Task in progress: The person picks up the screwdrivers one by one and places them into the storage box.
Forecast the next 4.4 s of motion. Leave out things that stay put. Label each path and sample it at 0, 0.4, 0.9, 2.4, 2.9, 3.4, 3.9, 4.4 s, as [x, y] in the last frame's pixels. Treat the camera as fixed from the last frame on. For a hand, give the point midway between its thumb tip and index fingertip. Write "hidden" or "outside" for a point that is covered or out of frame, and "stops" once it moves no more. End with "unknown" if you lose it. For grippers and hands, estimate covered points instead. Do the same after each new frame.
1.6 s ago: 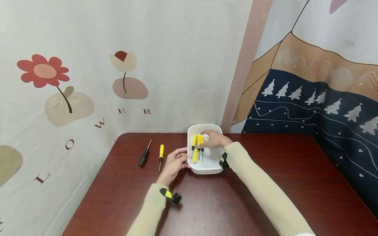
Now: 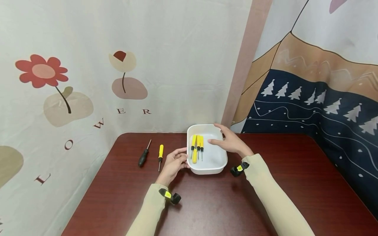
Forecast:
left hand: [183, 153] [183, 153] [183, 153] [167, 144] [157, 140] [147, 144] [142, 150] [142, 151]
right hand: [207, 132] [215, 136] [219, 144] [219, 150] stops

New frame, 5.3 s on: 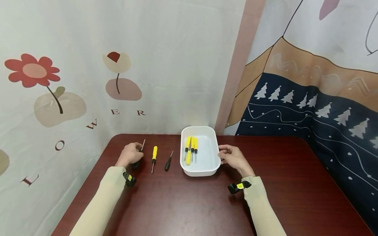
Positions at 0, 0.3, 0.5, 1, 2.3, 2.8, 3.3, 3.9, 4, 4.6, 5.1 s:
large black-handled screwdriver: [140, 153] [142, 153] [144, 153] [148, 153] [164, 149] [171, 147] [178, 144] [186, 143] [188, 144] [193, 144] [199, 147]
left hand: [136, 151] [138, 150] [139, 149] [143, 148] [159, 142] [167, 140] [175, 137] [183, 137] [184, 138] [190, 139] [195, 141]

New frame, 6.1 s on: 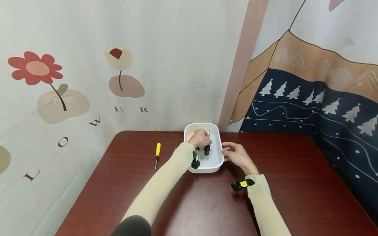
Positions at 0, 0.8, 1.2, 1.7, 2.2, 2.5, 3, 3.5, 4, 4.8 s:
large black-handled screwdriver: [208, 145] [212, 146] [214, 148] stops
left hand: [204, 141] [207, 143] [210, 144] [210, 145] [210, 144] [209, 143] [208, 138] [211, 139] [208, 135] [195, 129]

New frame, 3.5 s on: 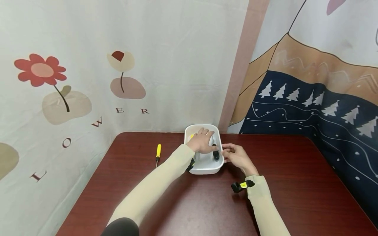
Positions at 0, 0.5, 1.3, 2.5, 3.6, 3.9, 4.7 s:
left hand: [211, 140] [208, 137] [195, 130] [169, 129] [155, 146] [153, 148] [155, 149]

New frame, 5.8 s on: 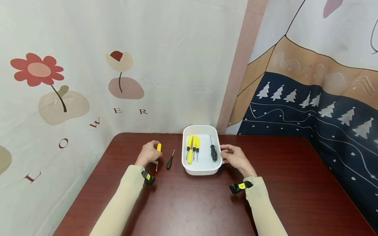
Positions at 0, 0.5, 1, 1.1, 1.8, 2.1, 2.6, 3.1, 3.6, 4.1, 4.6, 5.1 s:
yellow-handled screwdriver: [158, 156] [162, 155] [165, 152] [166, 151] [170, 147] [174, 145] [180, 144] [184, 144] [188, 143] [193, 142] [195, 142] [197, 143]
left hand: [154, 148] [157, 147] [160, 144] [161, 144] [166, 139] [169, 138] [175, 137] [180, 136] [184, 136] [189, 135] [192, 135] [194, 135]

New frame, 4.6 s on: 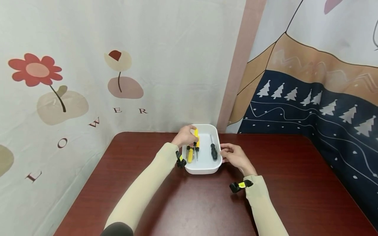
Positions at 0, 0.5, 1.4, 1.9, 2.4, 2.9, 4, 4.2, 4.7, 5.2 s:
yellow-handled screwdriver: [196, 141] [198, 142] [204, 143] [205, 143] [208, 144] stops
left hand: [192, 134] [194, 134] [199, 137] [201, 137] [203, 139] [204, 141] [205, 142] [205, 141] [208, 133] [210, 133]

